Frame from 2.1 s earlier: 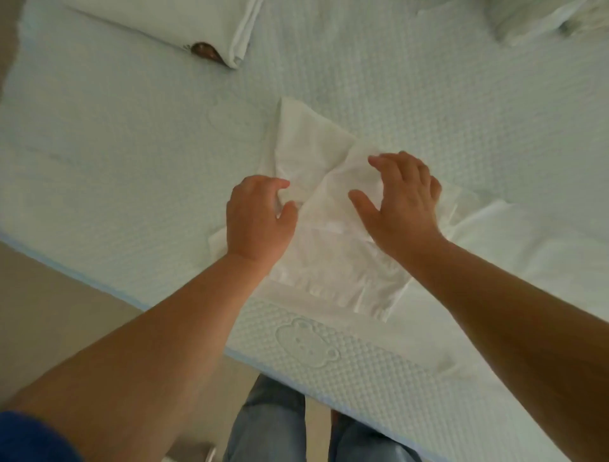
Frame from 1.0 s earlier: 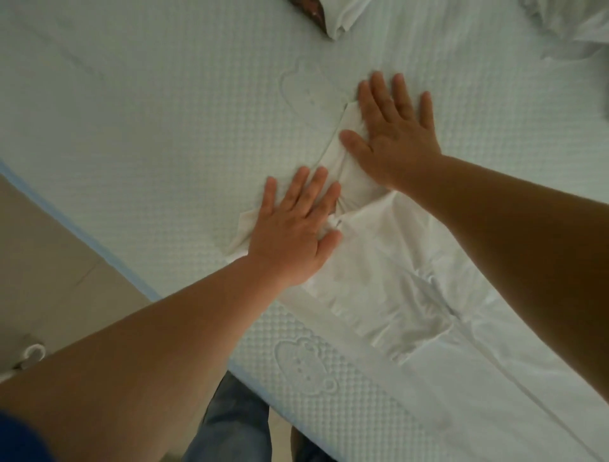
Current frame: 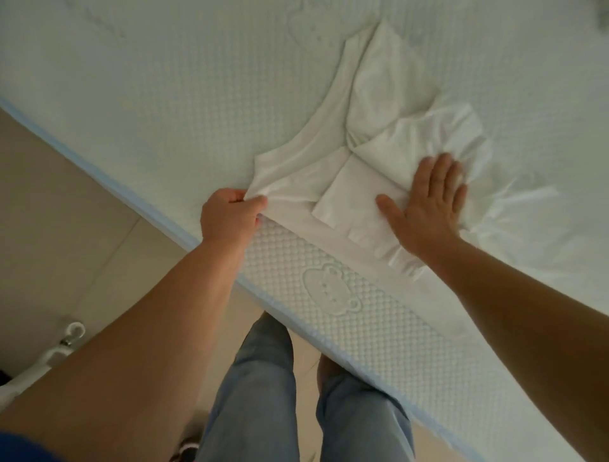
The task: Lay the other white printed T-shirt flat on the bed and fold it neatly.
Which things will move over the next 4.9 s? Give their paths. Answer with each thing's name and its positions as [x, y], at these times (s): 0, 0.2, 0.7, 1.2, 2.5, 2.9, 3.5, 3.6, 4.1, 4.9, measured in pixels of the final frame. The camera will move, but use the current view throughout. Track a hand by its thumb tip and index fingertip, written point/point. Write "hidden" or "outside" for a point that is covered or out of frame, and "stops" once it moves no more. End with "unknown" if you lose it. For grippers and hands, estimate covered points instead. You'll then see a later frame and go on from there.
white printed T-shirt: [462, 248] [483, 252] [477, 247] [504, 258] [516, 271] [520, 276] [520, 279] [517, 278] [512, 271] [478, 224]
left hand: [264, 197]/[258, 204] [295, 189]/[284, 177] [359, 145]/[358, 141] [396, 169]/[411, 147] [525, 341]/[519, 296] [513, 326]/[517, 292] [507, 319]/[517, 286] [506, 319]/[517, 287] [523, 339]/[521, 298] [502, 223]/[496, 243]
right hand: [379, 197]/[431, 156] [403, 209]/[450, 168] [426, 207]/[454, 184] [433, 221]/[475, 187] outside outside outside outside outside [485, 258]/[507, 227]

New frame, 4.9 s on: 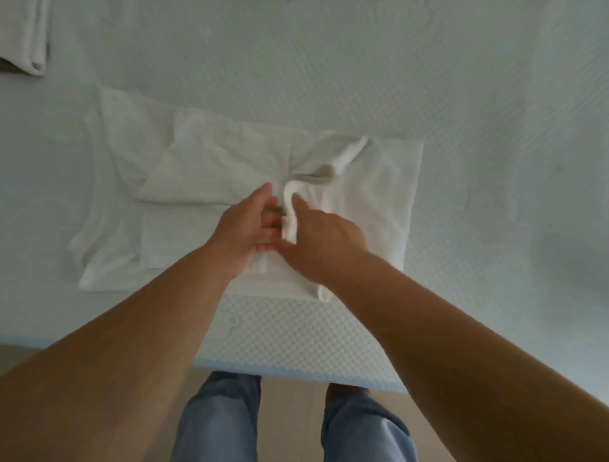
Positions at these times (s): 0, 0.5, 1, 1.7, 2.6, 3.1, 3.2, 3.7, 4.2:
white printed T-shirt: [257, 200] [259, 202] [255, 203] [261, 200] [259, 213] [260, 209] [260, 208] [255, 209] [118, 171]
left hand: [275, 189]/[287, 206] [307, 193]/[295, 205] [273, 190]/[268, 198] [281, 169]/[275, 168] [271, 259]/[247, 250] [307, 234]/[301, 194] [309, 233]/[302, 192] [292, 226]/[284, 193] [27, 187]/[103, 198]
right hand: [275, 226]/[291, 187] [366, 245]/[377, 225] [351, 249]/[374, 213] [388, 207]/[388, 209] [379, 282]/[391, 283] [378, 297]/[388, 284] [379, 291]/[391, 276] [371, 229]/[374, 217] [21, 183]/[51, 144]

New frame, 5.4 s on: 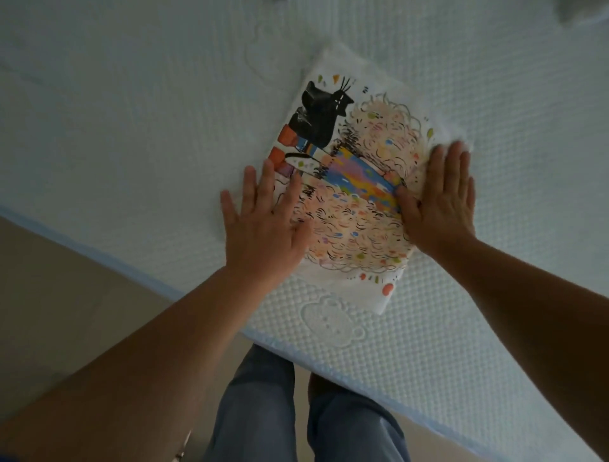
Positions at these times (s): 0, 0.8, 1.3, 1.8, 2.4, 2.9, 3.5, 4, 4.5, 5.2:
white printed T-shirt: [352, 181] [355, 183] [361, 190] [289, 192] [257, 174] [258, 155] [253, 162] outside outside outside
left hand: [310, 215]/[295, 170] [274, 231]/[268, 238] [173, 194]/[232, 207] [163, 154]/[173, 158] [160, 141]/[170, 149] [153, 167]/[141, 163] [141, 131]/[145, 148] outside outside outside
right hand: [397, 187]/[442, 144] [316, 276]/[320, 226] [354, 239]/[326, 235] [376, 184]/[366, 173] [343, 186]/[342, 165] [317, 208]/[343, 199] [333, 202]/[333, 200] [319, 5]/outside outside outside

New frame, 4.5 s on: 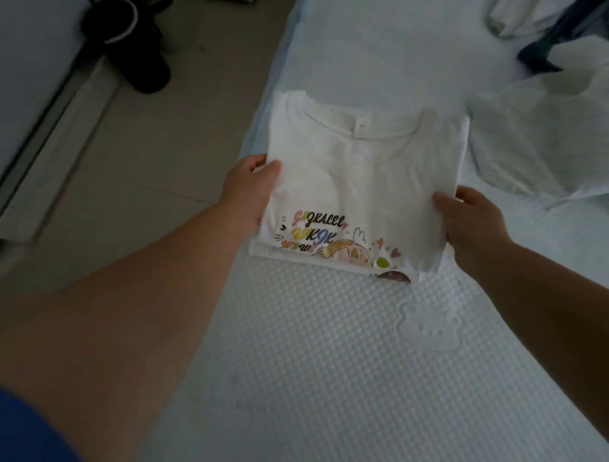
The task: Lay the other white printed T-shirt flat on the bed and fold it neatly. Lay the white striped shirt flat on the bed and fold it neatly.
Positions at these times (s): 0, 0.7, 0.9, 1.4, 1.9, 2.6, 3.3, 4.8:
white printed T-shirt: [362, 186] [344, 195] [348, 193] stops
white striped shirt: [552, 133] [552, 133] [552, 133] outside outside hidden hidden hidden
left hand: [279, 164]/[281, 166] [268, 223]/[244, 214] [333, 239]/[329, 216] [419, 267]/[414, 232] [568, 364]/[548, 255] unknown
right hand: [430, 193]/[430, 189] [410, 233]/[432, 224] [454, 258]/[469, 243] [576, 187]/outside outside unknown

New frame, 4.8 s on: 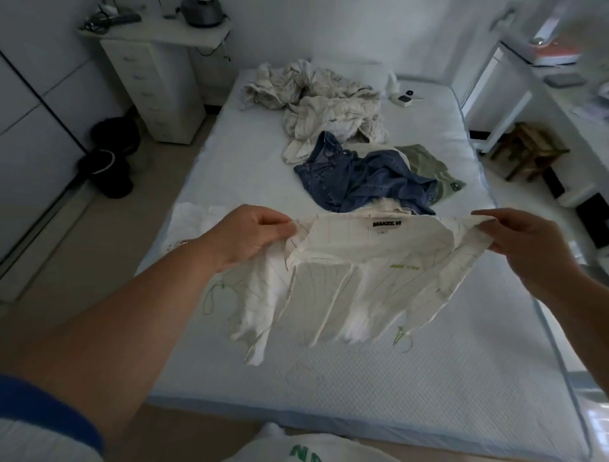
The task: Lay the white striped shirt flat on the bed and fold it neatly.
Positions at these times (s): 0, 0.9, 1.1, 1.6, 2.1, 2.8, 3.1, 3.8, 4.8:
white striped shirt: [347, 281] [354, 288] [357, 283] [353, 297] [445, 319] outside [524, 252] [323, 286] [304, 296]
left hand: [299, 227]/[302, 226] [288, 221]/[291, 211] [282, 203]/[288, 201] [277, 228]/[275, 230] [408, 233]/[404, 234] outside [487, 175]/[484, 177] [266, 243]/[272, 241] [257, 305]/[255, 305]
right hand: [476, 221]/[468, 213] [505, 199]/[494, 200] [501, 197]/[492, 204] [455, 267]/[460, 281] [573, 312]/[578, 314] outside [566, 314]/[581, 311] [266, 326]/[268, 329] [254, 264]/[252, 262]

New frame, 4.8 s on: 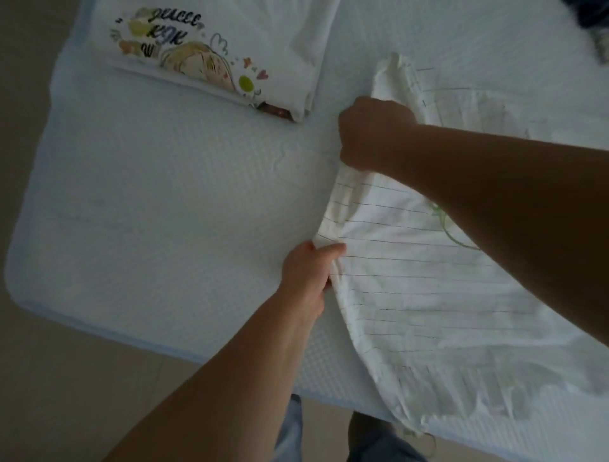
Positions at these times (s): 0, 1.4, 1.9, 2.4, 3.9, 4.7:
white striped shirt: [466, 267] [461, 305] [464, 338] [502, 314] [483, 260] [476, 266]
left hand: [343, 247]/[339, 247] [377, 375]/[365, 377] [361, 410]/[358, 419] [411, 359]/[386, 337] [393, 186]/[375, 197] [401, 78]/[381, 101]
right hand: [351, 141]/[344, 128] [552, 373]/[536, 373] [535, 432]/[538, 442] [576, 416]/[577, 423] [596, 214]/[591, 224] [456, 192]/[470, 164]

